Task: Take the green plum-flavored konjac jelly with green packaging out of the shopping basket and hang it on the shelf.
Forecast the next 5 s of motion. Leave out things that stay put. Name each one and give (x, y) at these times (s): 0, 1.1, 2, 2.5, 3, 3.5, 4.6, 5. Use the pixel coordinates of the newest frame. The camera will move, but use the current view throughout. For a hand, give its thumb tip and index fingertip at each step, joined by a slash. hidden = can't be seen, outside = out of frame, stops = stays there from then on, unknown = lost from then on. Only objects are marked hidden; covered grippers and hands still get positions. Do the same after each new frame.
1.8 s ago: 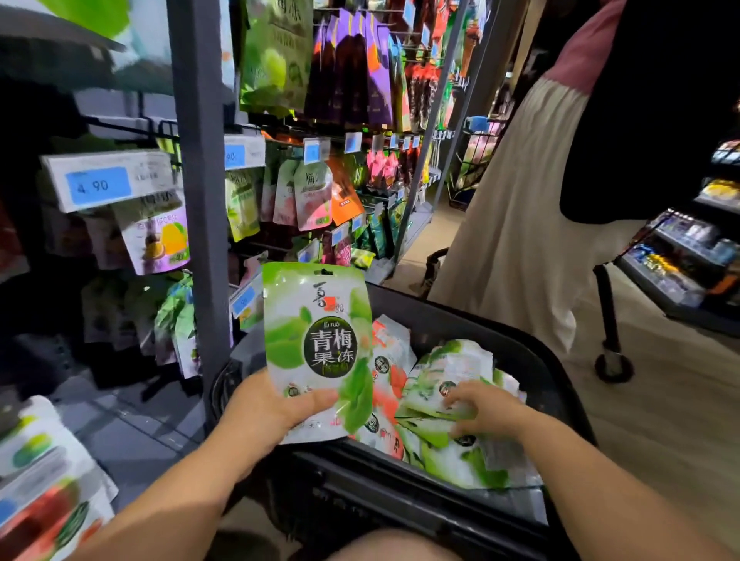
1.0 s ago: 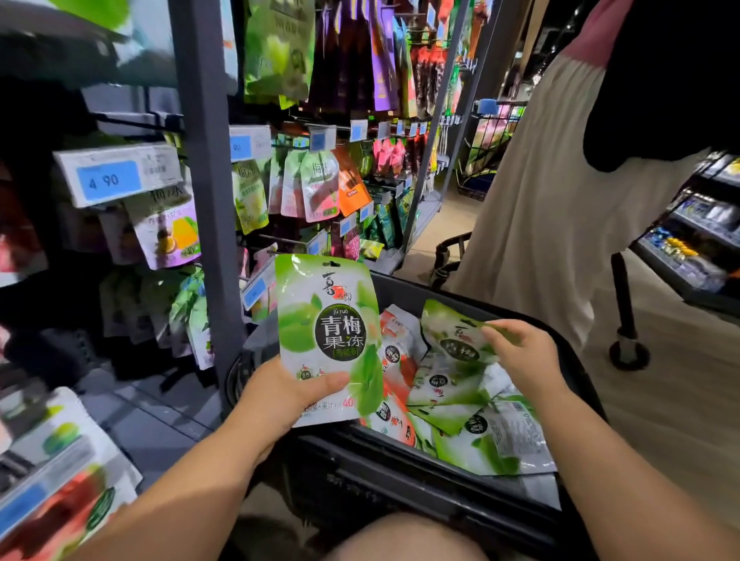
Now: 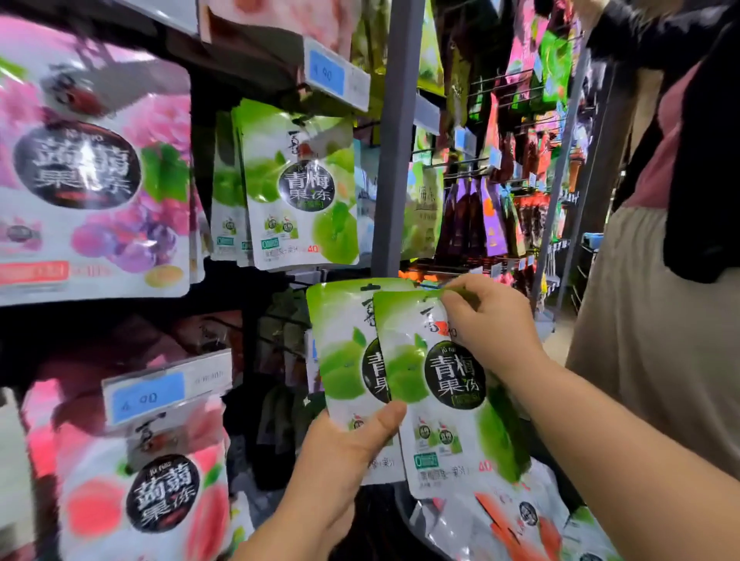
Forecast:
green plum jelly pouch: (356, 376) (264, 316) (221, 287) (213, 290) (210, 286) (210, 288) (284, 217) (311, 165)
green plum jelly pouch: (445, 391) (381, 285) (316, 174) (322, 176) (323, 169) (313, 182) (284, 99) hidden
left hand: (408, 416)/(398, 384) (324, 355)/(300, 334) (273, 318)/(244, 312) (264, 317)/(235, 327) (268, 317)/(236, 316) (267, 315)/(237, 313) (336, 242)/(315, 234) (341, 181)/(326, 183)
right hand: (446, 290)/(440, 293) (400, 323)/(409, 300) (338, 193)/(351, 192) (351, 191)/(352, 197) (355, 179)/(344, 188) (339, 195)/(349, 199) (325, 267)/(349, 228) (353, 209)/(369, 173)

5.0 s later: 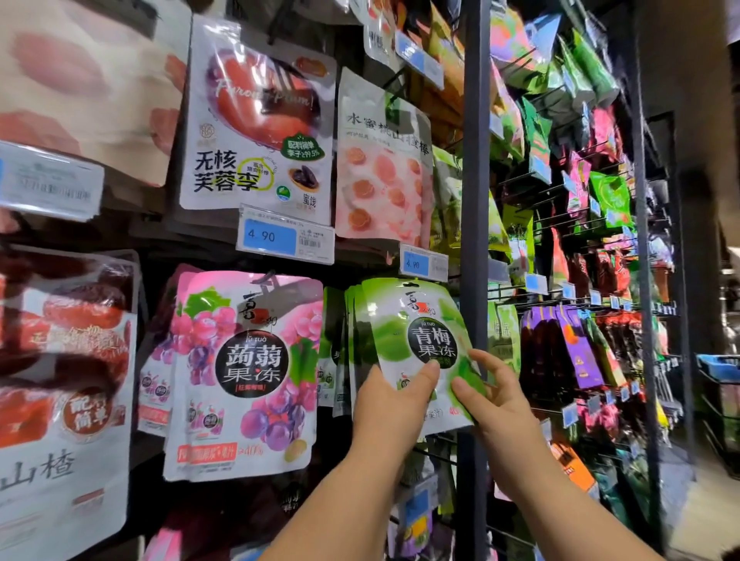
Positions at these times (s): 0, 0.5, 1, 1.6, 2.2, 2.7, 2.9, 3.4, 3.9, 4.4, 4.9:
green plum jelly pouch: (419, 353) (412, 347) (403, 352) (366, 348) (369, 357) stops
left hand: (442, 361)/(425, 356) (426, 349)/(383, 331) (423, 385)/(385, 339) (380, 375)/(347, 338) (403, 446)/(358, 403) outside outside outside outside outside outside
right hand: (451, 382)/(464, 348) (441, 362)/(449, 341) (436, 379)/(432, 349) (391, 375)/(398, 353) (464, 453)/(450, 419) outside outside outside outside outside outside

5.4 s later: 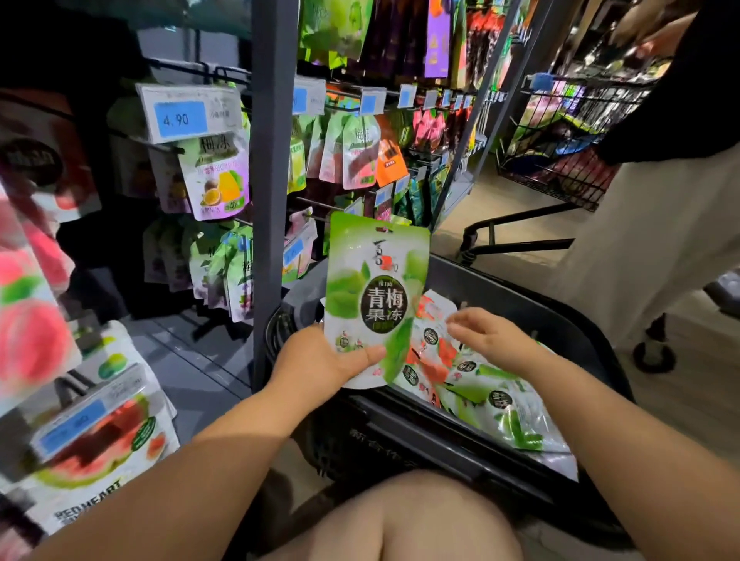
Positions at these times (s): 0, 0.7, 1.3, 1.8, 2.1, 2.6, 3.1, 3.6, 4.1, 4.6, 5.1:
green plum jelly pouch: (375, 300) (376, 303) (378, 303) (376, 303) (379, 304) (347, 257) (157, 54) outside outside outside outside
green plum jelly pouch: (474, 372) (481, 369) (494, 341) (463, 343) (456, 343) (452, 281) outside hidden hidden hidden hidden
left hand: (384, 347)/(370, 335) (386, 353)/(375, 339) (387, 354)/(377, 340) (385, 355)/(375, 340) (387, 353)/(378, 339) (367, 310)/(350, 296) (216, 141)/(192, 112) outside outside outside outside
right hand: (444, 330)/(445, 325) (471, 380)/(468, 383) (527, 307)/(531, 326) (493, 304)/(492, 314) (463, 390)/(460, 348) (466, 317)/(467, 293) (389, 85)/(396, 88) outside outside outside outside

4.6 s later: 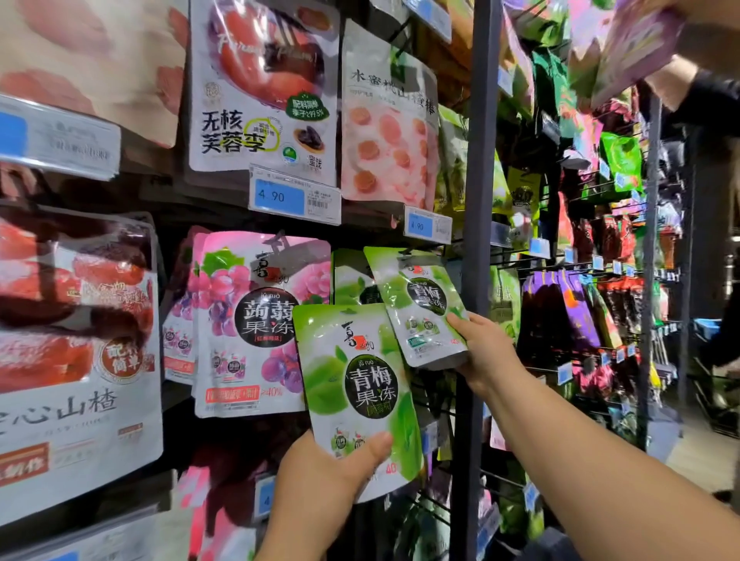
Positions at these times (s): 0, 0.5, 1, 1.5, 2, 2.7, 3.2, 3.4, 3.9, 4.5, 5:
green plum jelly pouch: (358, 396) (351, 415) (378, 395) (416, 357) (430, 313) (399, 310) (402, 315) (403, 308) (391, 310) (372, 310) (375, 303)
green plum jelly pouch: (420, 307) (400, 307) (401, 278) (401, 278) (401, 278) (401, 278) hidden hidden hidden hidden hidden
left hand: (390, 440)/(376, 430) (388, 465)/(368, 426) (403, 434)/(392, 423) (440, 383)/(426, 372) (429, 332)/(419, 336) (408, 329)/(380, 329) (398, 325)/(361, 318) (403, 320)/(363, 304) (399, 335)/(373, 298) (370, 338)/(345, 308) (404, 378)/(378, 346)
right hand: (443, 317)/(435, 313) (421, 319)/(421, 324) (439, 346)/(424, 342) (441, 379)/(435, 357) (453, 333)/(451, 312) (419, 320)/(420, 314) (413, 330)/(422, 319) (417, 325)/(423, 317) (409, 325)/(419, 298) (386, 329)/(404, 306) (420, 364)/(421, 335)

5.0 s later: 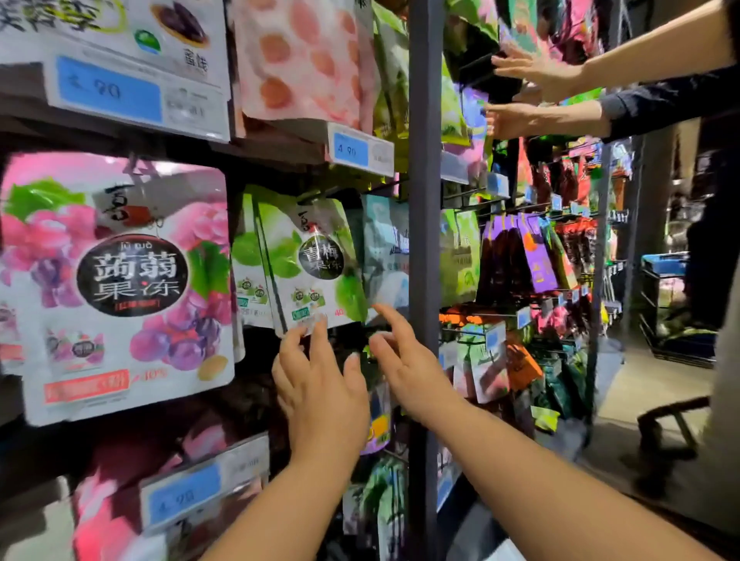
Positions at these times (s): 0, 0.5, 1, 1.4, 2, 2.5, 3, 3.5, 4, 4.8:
left hand: (350, 350)/(318, 315) outside outside outside outside outside outside outside outside outside
right hand: (369, 332)/(369, 298) outside outside outside outside outside outside outside outside outside

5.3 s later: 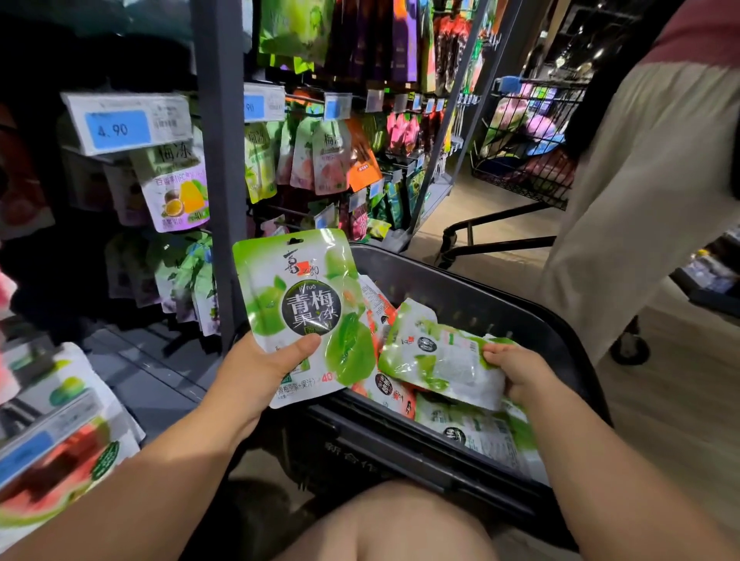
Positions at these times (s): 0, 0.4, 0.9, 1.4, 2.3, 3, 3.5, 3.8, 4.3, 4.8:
green plum jelly pouch: (304, 315) (304, 316) (305, 317) (304, 317) (151, 172) outside outside outside outside outside
green plum jelly pouch: (443, 359) (413, 356) (403, 345) (437, 307) (214, 113) outside outside outside outside outside
left hand: (319, 339)/(311, 311) (323, 337)/(313, 309) (328, 338)/(312, 312) (324, 333)/(313, 313) (224, 216)/(199, 195) outside outside outside outside outside
right hand: (481, 361)/(477, 352) (425, 381)/(448, 371) (406, 386)/(428, 351) (448, 331)/(444, 327) (269, 234)/(295, 192) outside outside outside outside outside/(45, 18)

